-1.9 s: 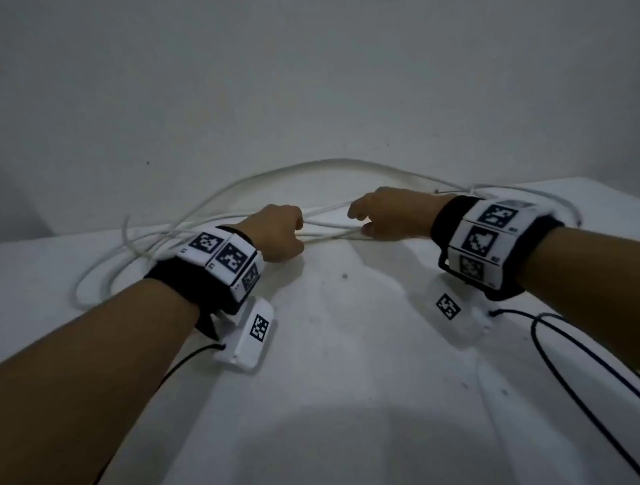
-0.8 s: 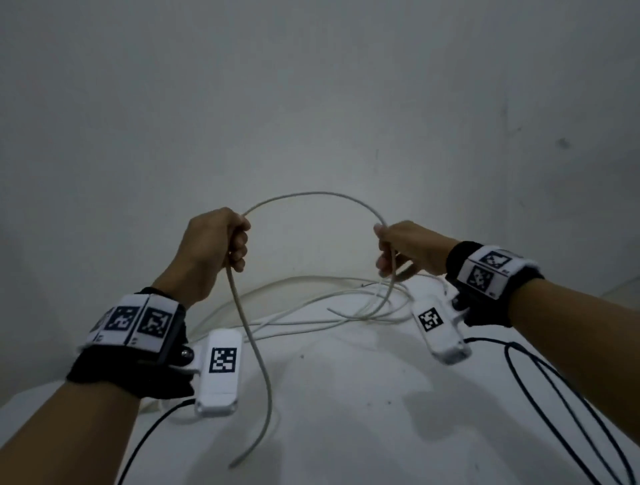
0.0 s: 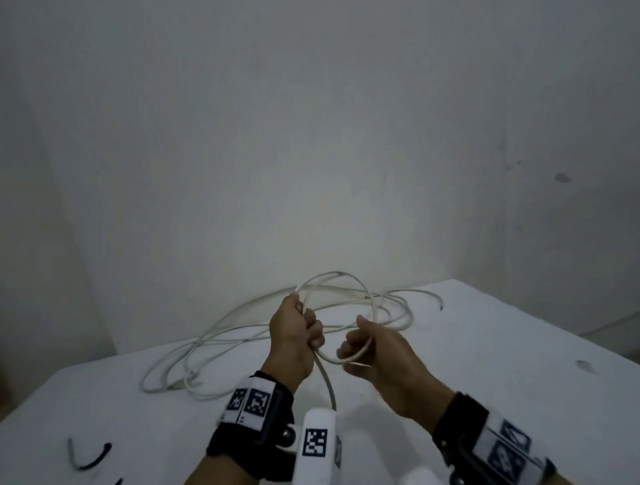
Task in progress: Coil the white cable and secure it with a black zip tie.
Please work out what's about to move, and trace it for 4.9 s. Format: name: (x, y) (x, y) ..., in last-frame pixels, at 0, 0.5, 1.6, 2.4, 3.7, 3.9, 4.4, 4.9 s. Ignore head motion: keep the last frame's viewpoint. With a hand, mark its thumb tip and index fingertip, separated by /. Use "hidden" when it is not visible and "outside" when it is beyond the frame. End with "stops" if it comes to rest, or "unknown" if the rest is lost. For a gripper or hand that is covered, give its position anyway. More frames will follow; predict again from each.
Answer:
off-white cable: (372, 305) (345, 415) (333, 386) (301, 370) (310, 400) (319, 407) (326, 418) (329, 425)
left hand: (296, 292)/(296, 309) (324, 289)/(326, 319) (322, 284)/(337, 303) (265, 283)/(280, 295) (280, 312)/(295, 323) (291, 314)/(305, 327) (304, 320)/(318, 335) (309, 321)/(301, 336)
right hand: (356, 314)/(353, 337) (334, 310)/(349, 324) (343, 289)/(345, 307) (355, 326)/(353, 323) (385, 324)/(373, 316) (379, 316)/(369, 315) (363, 311)/(356, 319) (347, 319)/(343, 325)

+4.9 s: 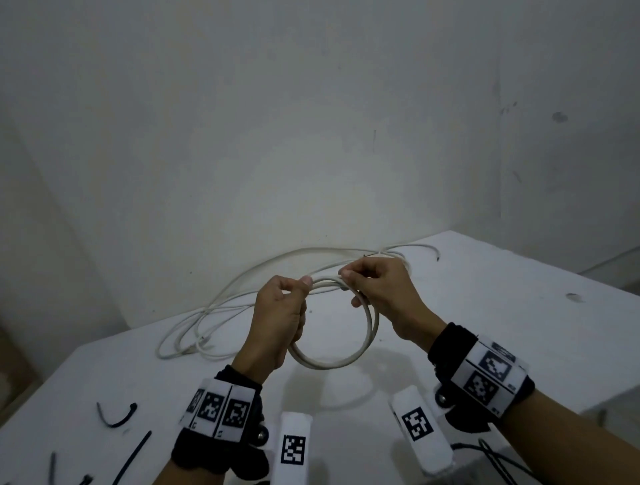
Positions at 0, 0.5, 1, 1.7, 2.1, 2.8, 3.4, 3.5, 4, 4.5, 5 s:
off-white cable: (332, 366) (333, 365) (339, 367) (335, 356) (330, 353) (298, 392) (95, 478) outside outside (255, 382) (325, 375)
black zip tie: (133, 456) (133, 456) (133, 456) (133, 456) (133, 456) (133, 456) (133, 456) (133, 456) outside (282, 388) (329, 298)
left hand: (306, 276)/(300, 290) (309, 273)/(304, 286) (315, 278)/(301, 280) (311, 294)/(312, 303) (307, 300)/(306, 297) (293, 295)/(289, 310) (95, 367)/(82, 391) (70, 381)/(51, 412) (70, 382)/(52, 410) (250, 289)/(242, 308) (325, 287)/(321, 304)
right hand: (343, 270)/(340, 276) (335, 275)/(336, 275) (338, 274)/(339, 278) (339, 271)/(339, 273) (347, 272)/(348, 277) (307, 302)/(307, 304) (169, 422)/(167, 427) (144, 449)/(137, 449) outside (295, 400)/(288, 408) (341, 319)/(337, 325)

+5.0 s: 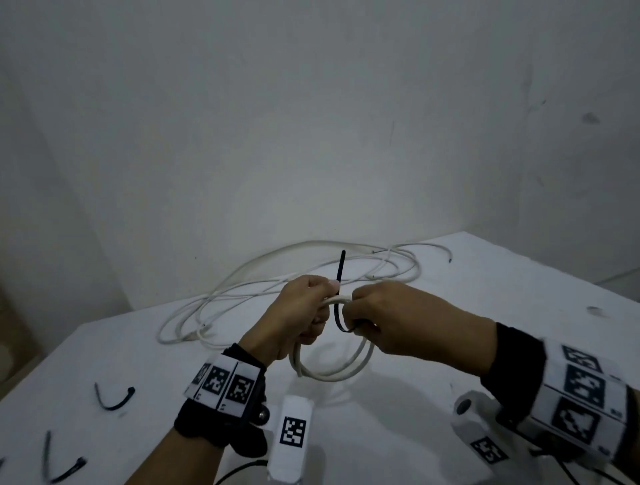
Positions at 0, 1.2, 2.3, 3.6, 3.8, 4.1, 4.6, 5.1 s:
off-white cable: (330, 377) (325, 370) (338, 371) (347, 343) (350, 349) (352, 342) (350, 344) (347, 348)
black zip tie: (337, 295) (338, 288) (353, 298) (359, 319) (362, 319) (351, 314) (355, 334) (362, 325)
left hand: (334, 283)/(330, 301) (317, 290)/(331, 283) (332, 293)/(344, 285) (334, 305)/(343, 305) (338, 312)/(346, 310) (337, 310)/(350, 311) (337, 301)/(343, 312) (332, 314)/(342, 315)
right hand: (350, 319)/(345, 326) (335, 276)/(322, 268) (350, 288)/(333, 282) (359, 300)/(345, 298) (360, 300)/(349, 298) (359, 324)/(356, 307) (363, 319)/(364, 312) (366, 308)/(365, 301)

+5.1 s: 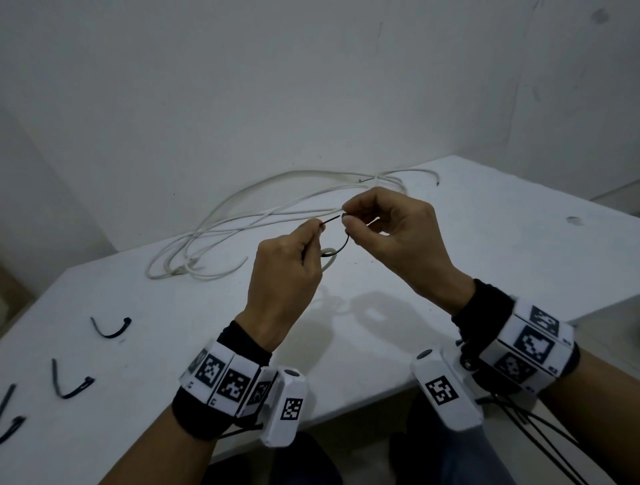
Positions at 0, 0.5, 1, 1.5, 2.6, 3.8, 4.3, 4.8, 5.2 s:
off-white cable: (330, 260) (330, 261) (333, 264) (339, 264) (354, 336) (338, 330) (346, 299) (341, 296) (340, 303)
black zip tie: (346, 241) (349, 244) (351, 248) (355, 253) (346, 215) (313, 200) (338, 188) (346, 227) (338, 236)
left hand: (314, 228)/(324, 229) (313, 229)/(324, 228) (318, 238)/(328, 235) (329, 241)/(336, 237) (346, 245)/(333, 260) (322, 221)/(322, 245) (319, 255)/(316, 258) (322, 276)/(308, 272) (325, 289)/(306, 282)
right hand: (348, 218)/(346, 211) (354, 219)/(348, 214) (354, 224)/(348, 220) (356, 230)/(350, 226) (334, 167)/(352, 177) (340, 195)/(345, 215) (370, 233)/(371, 245) (368, 251)/(371, 257) (359, 268)/(366, 261)

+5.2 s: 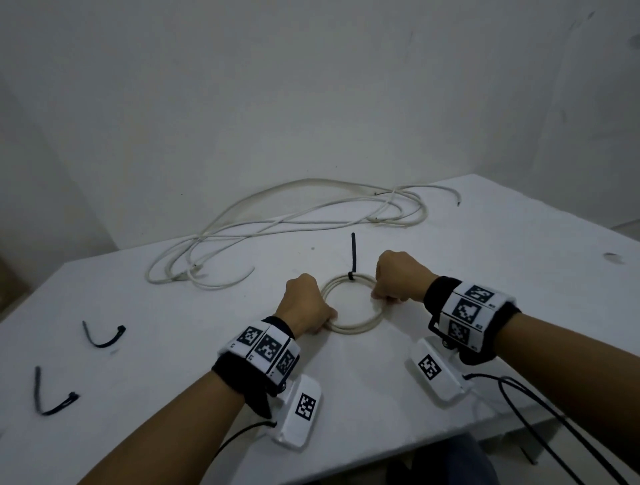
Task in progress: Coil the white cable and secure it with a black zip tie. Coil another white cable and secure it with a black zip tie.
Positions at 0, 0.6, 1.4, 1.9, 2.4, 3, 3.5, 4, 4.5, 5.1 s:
white cable: (190, 273) (190, 273) (214, 275) (254, 184) (271, 172) (283, 54) (415, 27) (420, 141) (467, 397) (427, 285)
left hand: (338, 313)/(318, 305) (277, 283)/(271, 285) (204, 261)/(204, 263) (247, 230)/(252, 227) (209, 279)/(208, 288) (272, 215)/(274, 217) (328, 259)/(338, 270) (366, 283)/(394, 293) (351, 277)/(374, 302) (281, 274)/(314, 301)
right hand: (376, 292)/(385, 286) (347, 271)/(357, 265) (249, 276)/(249, 255) (265, 143)/(253, 149) (345, 81)/(344, 63) (389, 93)/(401, 108) outside/(529, 10) (501, 196)/(489, 231) (452, 290)/(465, 222) (440, 275)/(492, 281)

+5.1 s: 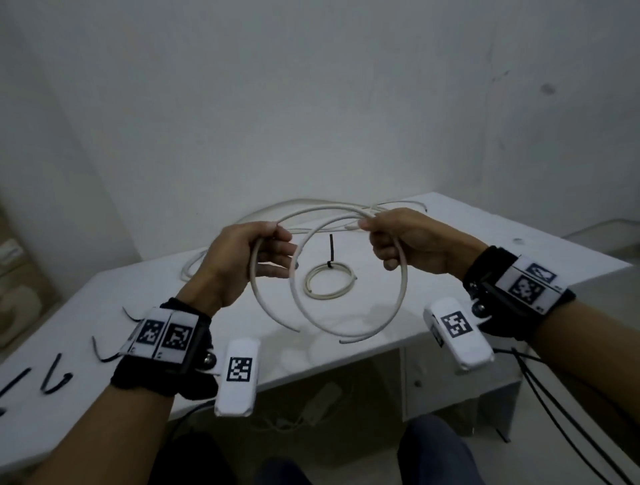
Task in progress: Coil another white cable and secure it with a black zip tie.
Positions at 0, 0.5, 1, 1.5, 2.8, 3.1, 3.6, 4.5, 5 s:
white cable: (330, 208) (348, 330) (339, 312) (333, 246) (300, 211) (295, 216) (291, 218) (305, 222) (315, 231)
left hand: (273, 227)/(291, 240) (312, 259)/(306, 248) (308, 253)/(302, 260) (260, 246)/(254, 260) (267, 217)/(274, 212) (257, 220)/(263, 217) (254, 227)/(259, 224) (253, 229)/(257, 229) (277, 237)/(285, 233)
right hand: (357, 225)/(382, 225) (349, 234)/(364, 237) (344, 240)/(364, 241) (352, 237)/(361, 239) (324, 224)/(315, 223) (321, 240)/(312, 243) (321, 231)/(305, 243) (338, 275)/(348, 268) (347, 256)/(338, 232)

